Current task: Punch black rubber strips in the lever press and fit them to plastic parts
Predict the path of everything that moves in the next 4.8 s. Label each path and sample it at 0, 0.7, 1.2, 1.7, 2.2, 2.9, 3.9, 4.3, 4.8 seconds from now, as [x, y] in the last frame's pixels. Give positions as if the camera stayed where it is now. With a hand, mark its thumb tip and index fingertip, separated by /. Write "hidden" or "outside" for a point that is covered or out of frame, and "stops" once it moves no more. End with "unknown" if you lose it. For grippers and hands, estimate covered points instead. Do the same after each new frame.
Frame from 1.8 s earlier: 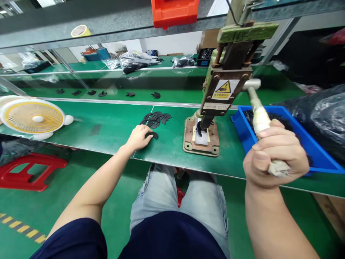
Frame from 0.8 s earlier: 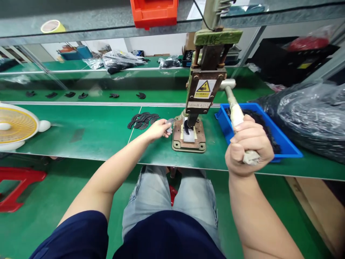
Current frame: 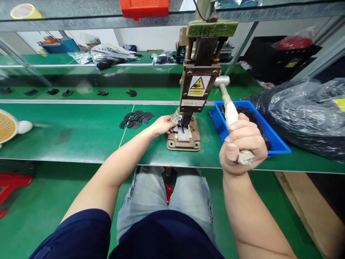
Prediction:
taped press lever handle: [231, 113] [232, 114] [232, 114] [231, 113] [265, 91] [288, 48] stops
black rubber strip: [184, 127] [184, 127] [184, 127] [184, 127] [184, 127] [180, 146] [177, 162] [175, 163] [174, 153]
curved black plastic part: [182, 127] [182, 127] [182, 127] [182, 127] [182, 126] [175, 144] [172, 159] [171, 158] [166, 150]
flat curved black plastic part: [176, 123] [177, 124] [178, 124] [176, 125] [177, 125] [167, 144] [165, 165] [166, 166] [161, 155]
left hand: [181, 123]/[173, 125] [181, 124]/[172, 125] [182, 125]/[173, 126] [180, 125]/[172, 125] [178, 124]/[176, 127] [175, 139]/[167, 142] [174, 156]/[166, 147] [176, 158]/[167, 161] [170, 148]/[167, 150]
right hand: [227, 143]/[231, 148] [228, 144]/[232, 149] [228, 143]/[231, 148] [228, 144]/[231, 148] [277, 103]/[296, 74] [185, 149]/[188, 139] [178, 163]/[176, 161] [177, 163]/[175, 162] [185, 162]/[183, 155]

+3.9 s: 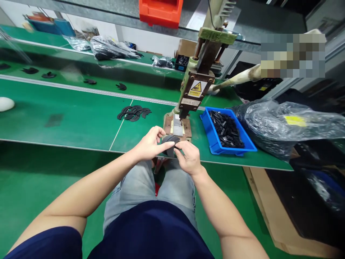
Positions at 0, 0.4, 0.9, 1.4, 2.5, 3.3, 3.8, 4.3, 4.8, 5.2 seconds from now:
taped press lever handle: [254, 73] [254, 73] [254, 73] [254, 73] [254, 73] [254, 73] [254, 73] [258, 84] [221, 111] [221, 110]
curved black plastic part: [173, 142] [172, 142] [166, 137] hidden hidden hidden hidden hidden hidden hidden
flat curved black plastic part: [169, 145] [171, 145] [165, 138] [159, 86] stops
black rubber strip: hidden hidden hidden hidden hidden [188, 149] [179, 126] [182, 122] stops
left hand: [173, 144]/[165, 137] [174, 145]/[166, 148] [169, 137]/[165, 140] [153, 97]/[153, 97] [146, 125]/[144, 129] [182, 156]/[183, 151] [178, 129]/[174, 126] [177, 124]/[177, 125] [171, 122]/[173, 122] [151, 114]/[145, 112]
right hand: [175, 150]/[173, 148] [174, 150]/[172, 149] [181, 149]/[180, 143] [230, 138]/[230, 135] [232, 130]/[233, 128] [187, 154]/[192, 141] [209, 132]/[213, 120] [251, 78]/[244, 74] [213, 132]/[214, 132] [219, 127]/[216, 134]

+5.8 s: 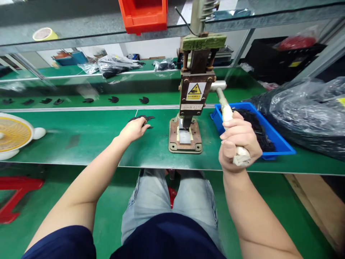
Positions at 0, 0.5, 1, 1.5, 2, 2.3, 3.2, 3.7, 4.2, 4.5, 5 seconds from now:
curved black plastic part: [147, 125] [165, 131] [174, 131] [181, 130] stops
flat curved black plastic part: hidden hidden hidden hidden hidden hidden [152, 120] [157, 121] [161, 120] [163, 136] [173, 128]
left hand: [149, 125]/[146, 125] [164, 130]/[162, 127] [178, 126]/[173, 129] [185, 126]/[179, 126] [189, 127]/[183, 125] [182, 123]/[180, 127] [154, 122]/[154, 117] [158, 123]/[155, 121] [158, 122]/[161, 117] [162, 136]/[163, 133] [177, 126]/[170, 129]

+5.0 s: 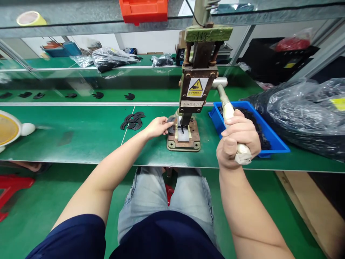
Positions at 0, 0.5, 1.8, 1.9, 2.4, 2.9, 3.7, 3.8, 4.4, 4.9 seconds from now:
taped press lever handle: [229, 112] [229, 110] [285, 48] stops
black rubber strip: [184, 127] [184, 127] [188, 147] [189, 149] [183, 148] [183, 145] hidden hidden hidden hidden
curved black plastic part: [182, 127] [182, 127] [183, 147] [183, 149] [177, 146] [176, 145] hidden hidden hidden hidden
flat curved black plastic part: [171, 125] [175, 125] [172, 147] [172, 150] [169, 149] [169, 147] [146, 94] stops
left hand: [175, 123]/[168, 126] [178, 124]/[172, 126] [182, 144]/[171, 147] [183, 145]/[171, 149] [177, 139]/[167, 138] [172, 141]/[164, 144] [153, 117]/[153, 126] [148, 122]/[148, 132] [139, 131]/[141, 137] [139, 130]/[141, 137]
right hand: [229, 136]/[227, 140] [230, 138]/[226, 141] [177, 149]/[180, 146] [177, 150]/[180, 148] [179, 149]/[178, 150] [182, 151]/[180, 143] [236, 141]/[238, 133] [234, 143]/[234, 136] [233, 142]/[234, 139] [236, 141]/[237, 140]

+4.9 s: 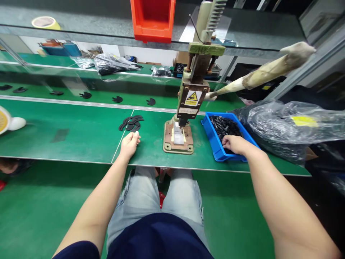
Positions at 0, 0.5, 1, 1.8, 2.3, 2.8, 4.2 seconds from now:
taped press lever handle: [256, 77] [256, 77] [256, 77] [246, 100] [217, 119] stops
black rubber strip: hidden [211, 143] [184, 159] [179, 132] stops
curved black plastic part: hidden hidden hidden hidden hidden [121, 126] [176, 130]
left hand: [139, 131]/[139, 139] [161, 144]/[160, 137] [179, 164]/[181, 158] [173, 132]/[177, 132] [149, 123]/[150, 121] [121, 131]/[120, 127] [180, 130]/[172, 131]
right hand: [223, 147]/[224, 145] [215, 147]/[220, 137] [187, 163]/[192, 155] [253, 91]/[250, 96] [212, 139]/[215, 145] [213, 140]/[216, 144] [214, 142]/[216, 146]

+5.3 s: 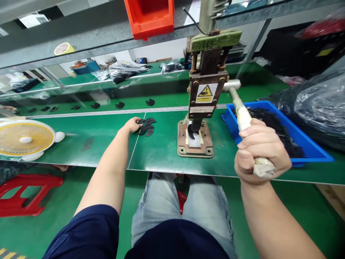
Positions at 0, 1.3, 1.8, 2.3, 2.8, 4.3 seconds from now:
taped press lever handle: [244, 118] [243, 119] [244, 119] [244, 119] [298, 40] [309, 44]
black rubber strip: [195, 132] [195, 132] [195, 132] [195, 132] [192, 133] [193, 168]
curved black plastic part: [190, 132] [190, 132] [190, 132] [190, 132] [189, 133] [179, 170]
flat curved black plastic part: [140, 122] [186, 131] [186, 130] [186, 132] [184, 134] [186, 167]
left hand: [145, 127]/[142, 122] [191, 129]/[185, 132] [192, 130]/[184, 131] [189, 131]/[185, 132] [189, 129]/[180, 133] [187, 160]/[180, 155]
right hand: [240, 150]/[243, 154] [239, 151]/[244, 155] [240, 150]/[245, 155] [241, 150]/[245, 154] [311, 81]/outside [190, 171]/[187, 168]

